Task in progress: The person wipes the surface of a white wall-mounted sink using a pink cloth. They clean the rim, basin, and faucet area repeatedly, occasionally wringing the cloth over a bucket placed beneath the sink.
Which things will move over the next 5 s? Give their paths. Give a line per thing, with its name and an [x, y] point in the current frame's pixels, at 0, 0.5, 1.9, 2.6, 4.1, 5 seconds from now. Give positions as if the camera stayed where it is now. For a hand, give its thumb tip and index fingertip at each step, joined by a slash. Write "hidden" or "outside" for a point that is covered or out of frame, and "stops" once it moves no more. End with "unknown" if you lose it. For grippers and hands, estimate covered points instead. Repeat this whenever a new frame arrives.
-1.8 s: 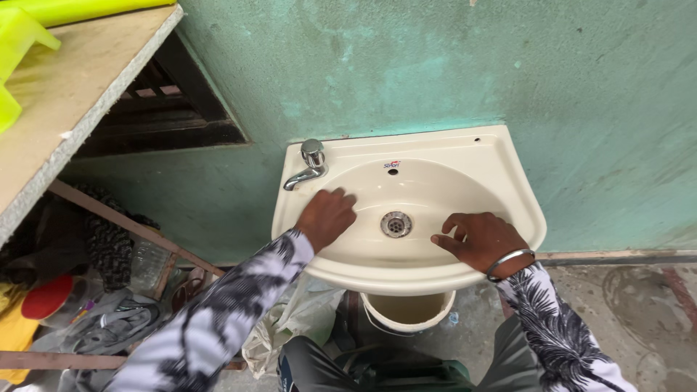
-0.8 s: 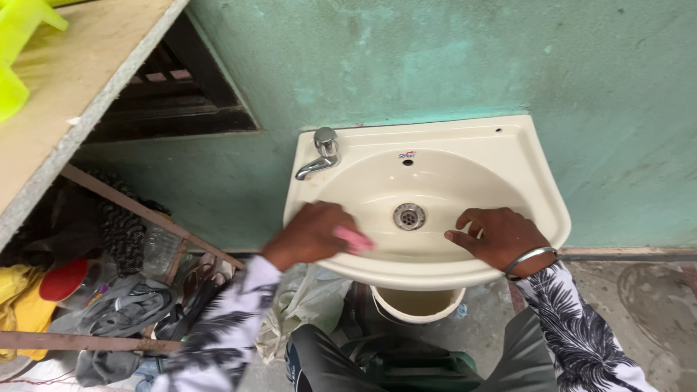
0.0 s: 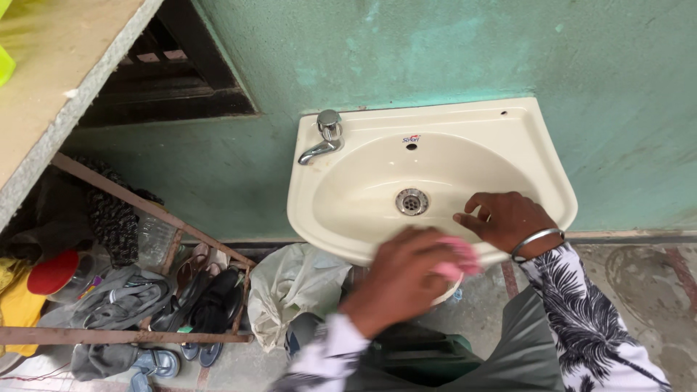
pink cloth: [457, 258] [311, 205] [317, 168] [318, 197] [310, 178] [306, 165]
left hand: [446, 275]/[460, 277] [310, 208]/[313, 204] [316, 176]/[321, 175] [314, 208]/[319, 209] [317, 189]/[311, 183] [313, 173]/[310, 171]

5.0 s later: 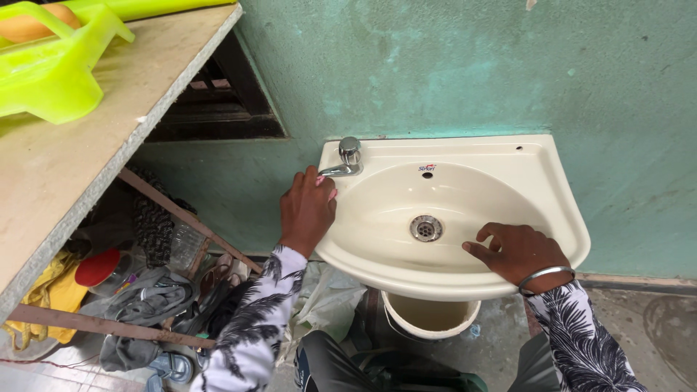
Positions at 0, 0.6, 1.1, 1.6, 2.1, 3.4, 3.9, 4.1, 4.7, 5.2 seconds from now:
pink cloth: [327, 186] [331, 192] [334, 196] stops

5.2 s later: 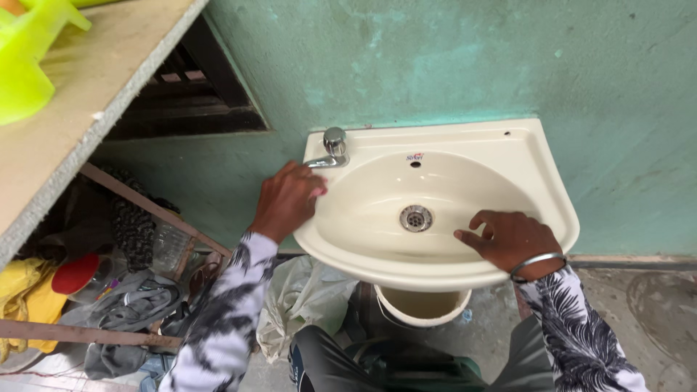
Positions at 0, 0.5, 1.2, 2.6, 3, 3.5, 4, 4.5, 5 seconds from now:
pink cloth: [319, 189] [322, 182] [318, 187] [320, 191] [328, 241] [356, 253] [381, 263] [322, 242] [348, 255]
left hand: [319, 193]/[324, 190] [322, 185]/[323, 185] [312, 190]/[317, 192] [309, 194]/[316, 195] [332, 239]/[330, 238] [361, 261]/[361, 253] [379, 266]/[385, 254] [323, 251]/[330, 248] [356, 271]/[354, 256]

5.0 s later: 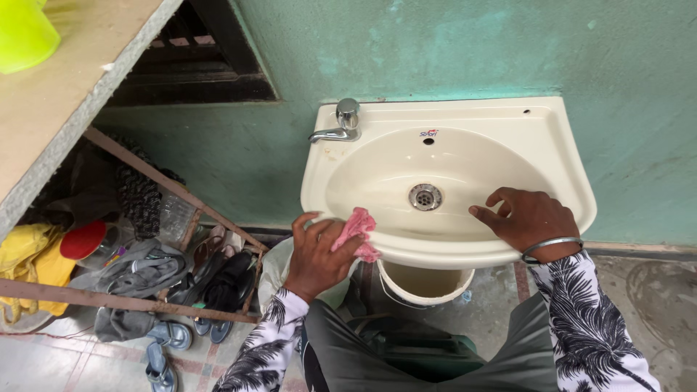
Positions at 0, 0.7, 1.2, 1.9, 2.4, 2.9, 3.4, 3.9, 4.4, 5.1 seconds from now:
pink cloth: [357, 233] [354, 231] [377, 238] [320, 218] [419, 246] [302, 173] [444, 245] [378, 245] [389, 250] [417, 255]
left hand: [364, 250]/[363, 235] [358, 250]/[363, 233] [379, 256]/[380, 246] [326, 233]/[330, 219] [413, 266]/[422, 243] [311, 183]/[304, 167] [459, 269]/[458, 241] [370, 262]/[367, 236] [395, 275]/[386, 249] [394, 250]/[411, 222]
right hand: [473, 212]/[494, 212] [474, 211]/[495, 210] [474, 214]/[495, 211] [473, 212]/[493, 211] [472, 212]/[491, 211] [471, 211]/[491, 209] [476, 202]/[489, 195] [407, 296]/[415, 266] [402, 300]/[396, 253] [416, 290]/[417, 245]

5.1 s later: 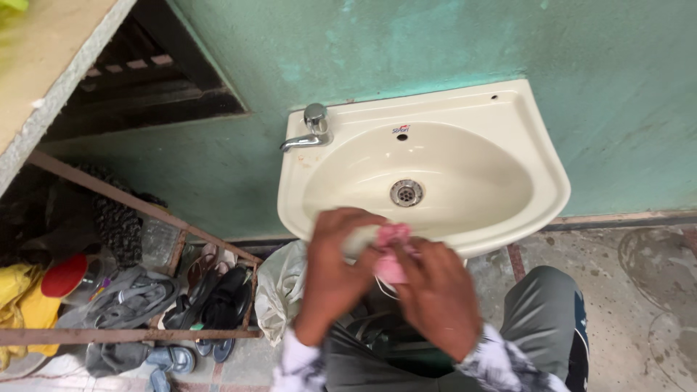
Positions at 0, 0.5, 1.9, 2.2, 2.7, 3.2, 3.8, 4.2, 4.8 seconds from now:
pink cloth: [392, 252] [497, 249] [559, 233] [387, 261] [538, 227] [557, 207] [515, 226] [549, 151] [486, 239]
left hand: [369, 248]/[382, 219] [349, 202]/[351, 198] [355, 207]/[343, 212] [359, 207]/[346, 213] [358, 207]/[345, 214] [361, 208]/[347, 215] [361, 207]/[349, 213] stops
right hand: [395, 286]/[392, 241] [507, 271]/[497, 241] [547, 247]/[565, 242] [388, 286]/[396, 255] [522, 233]/[556, 225] [544, 220]/[564, 216] [497, 236]/[521, 212] [556, 164]/[553, 138] [496, 239]/[502, 250]

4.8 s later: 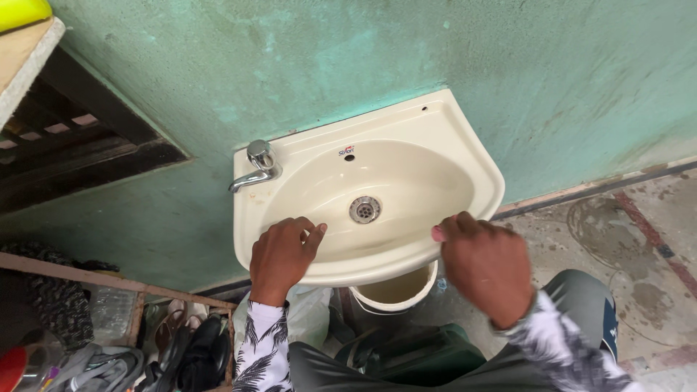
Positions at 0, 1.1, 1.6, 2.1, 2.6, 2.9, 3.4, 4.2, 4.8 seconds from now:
pink cloth: [439, 233] [482, 199] [456, 133] [454, 225] [426, 247] [475, 165] [447, 118] [436, 105] [488, 188]
right hand: [447, 231]/[455, 240] [483, 213]/[485, 201] [466, 137]/[455, 127] [450, 225]/[452, 223] [417, 240]/[428, 247] [486, 169]/[470, 165] [448, 124]/[450, 116] [442, 106]/[435, 100] [498, 194]/[484, 178]

